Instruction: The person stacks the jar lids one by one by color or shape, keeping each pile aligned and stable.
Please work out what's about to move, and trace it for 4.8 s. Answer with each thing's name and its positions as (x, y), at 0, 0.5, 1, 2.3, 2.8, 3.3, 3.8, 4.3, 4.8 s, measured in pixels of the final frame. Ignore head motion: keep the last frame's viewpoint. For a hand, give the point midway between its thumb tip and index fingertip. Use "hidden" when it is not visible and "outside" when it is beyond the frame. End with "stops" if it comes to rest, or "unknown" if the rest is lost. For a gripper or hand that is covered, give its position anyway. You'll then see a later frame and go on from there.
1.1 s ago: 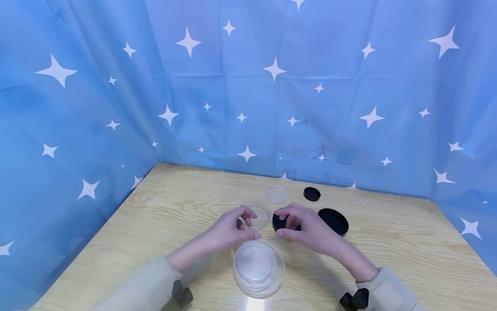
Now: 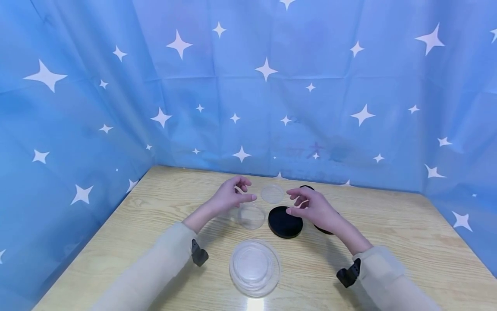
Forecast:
clear plastic jar lid: (252, 217) (252, 217) (252, 217) (252, 216) (252, 216) (252, 214) (253, 229) (256, 249) (257, 254)
left hand: (259, 191) (251, 201) (250, 209) (250, 216) (249, 215) (248, 213) (250, 230) (254, 247) (255, 252)
right hand: (293, 202) (276, 204) (268, 210) (266, 215) (266, 216) (266, 214) (271, 231) (274, 249) (275, 254)

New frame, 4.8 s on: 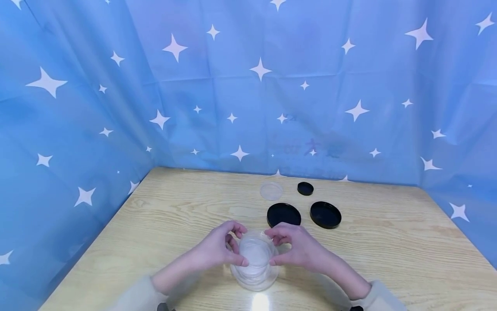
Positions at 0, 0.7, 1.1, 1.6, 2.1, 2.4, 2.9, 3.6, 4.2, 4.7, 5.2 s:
left hand: (253, 247) (248, 251) (248, 254) (249, 254) (249, 255) (249, 254) (249, 254) (248, 249) (262, 207) (270, 195) (269, 188)
right hand: (273, 249) (266, 252) (267, 253) (267, 253) (266, 254) (266, 255) (266, 255) (267, 247) (294, 199) (299, 190) (289, 185)

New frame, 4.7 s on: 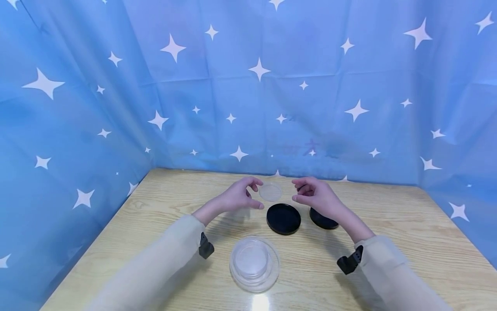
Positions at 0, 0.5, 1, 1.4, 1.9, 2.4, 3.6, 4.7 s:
smaller clear plastic jar lid: (270, 192) (270, 192) (271, 192) (270, 190) (269, 191) (265, 190) (258, 245) (256, 263)
left hand: (269, 196) (268, 188) (271, 192) (271, 191) (269, 191) (265, 192) (254, 248) (252, 268)
right hand: (298, 190) (289, 185) (285, 190) (283, 191) (281, 191) (279, 192) (273, 247) (270, 267)

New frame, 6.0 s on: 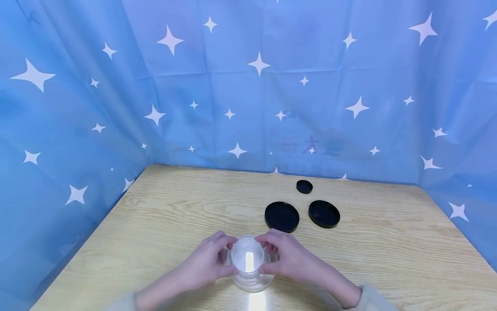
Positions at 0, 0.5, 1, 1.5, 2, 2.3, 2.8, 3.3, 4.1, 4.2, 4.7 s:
large black jar lid: (282, 217) (282, 217) (282, 217) (282, 217) (282, 217) (282, 217) (279, 219) (275, 221) (274, 223) (274, 222) (270, 221)
left hand: (244, 259) (245, 256) (244, 256) (246, 226) (262, 199) (270, 208) (271, 214) (269, 217) (269, 220) (269, 220) (265, 219)
right hand: (262, 256) (262, 253) (263, 253) (289, 223) (303, 208) (300, 217) (295, 221) (291, 222) (289, 224) stops

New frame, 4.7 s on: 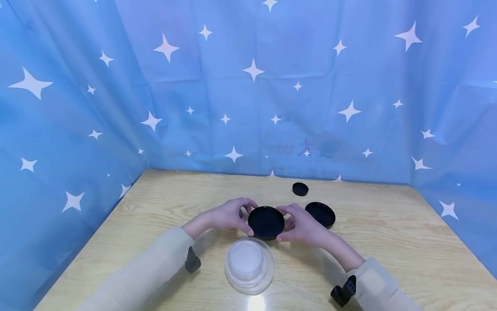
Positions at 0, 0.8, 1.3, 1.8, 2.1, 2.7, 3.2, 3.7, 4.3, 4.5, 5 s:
large black jar lid: (266, 223) (265, 212) (259, 226) (254, 238) (251, 244) (250, 249) (250, 250) (250, 251) (251, 255) (252, 256) (263, 261)
left hand: (262, 221) (259, 209) (252, 224) (246, 237) (244, 243) (243, 248) (244, 251) (243, 251) (244, 254) (245, 256) (255, 261)
right hand: (283, 223) (284, 213) (280, 226) (273, 237) (270, 242) (268, 246) (269, 247) (268, 247) (269, 252) (270, 254) (280, 259)

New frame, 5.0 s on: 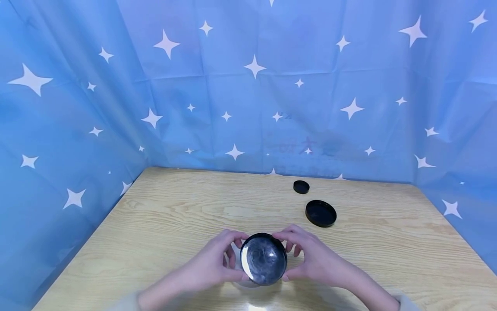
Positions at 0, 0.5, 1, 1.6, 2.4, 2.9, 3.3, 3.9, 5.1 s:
large black jar lid: (263, 259) (282, 264) (299, 265) (315, 270) stops
medium black jar lid: (321, 213) (321, 213) (321, 213) (321, 213) (321, 213) (321, 213) (321, 213) (323, 216) (320, 258)
left hand: (255, 259) (272, 264) (291, 263) (306, 270) (305, 268) (325, 212) (322, 207) (321, 214) (314, 255)
right hand: (281, 257) (299, 262) (317, 265) (334, 271) (334, 270) (347, 220) (339, 214) (337, 218) (334, 258)

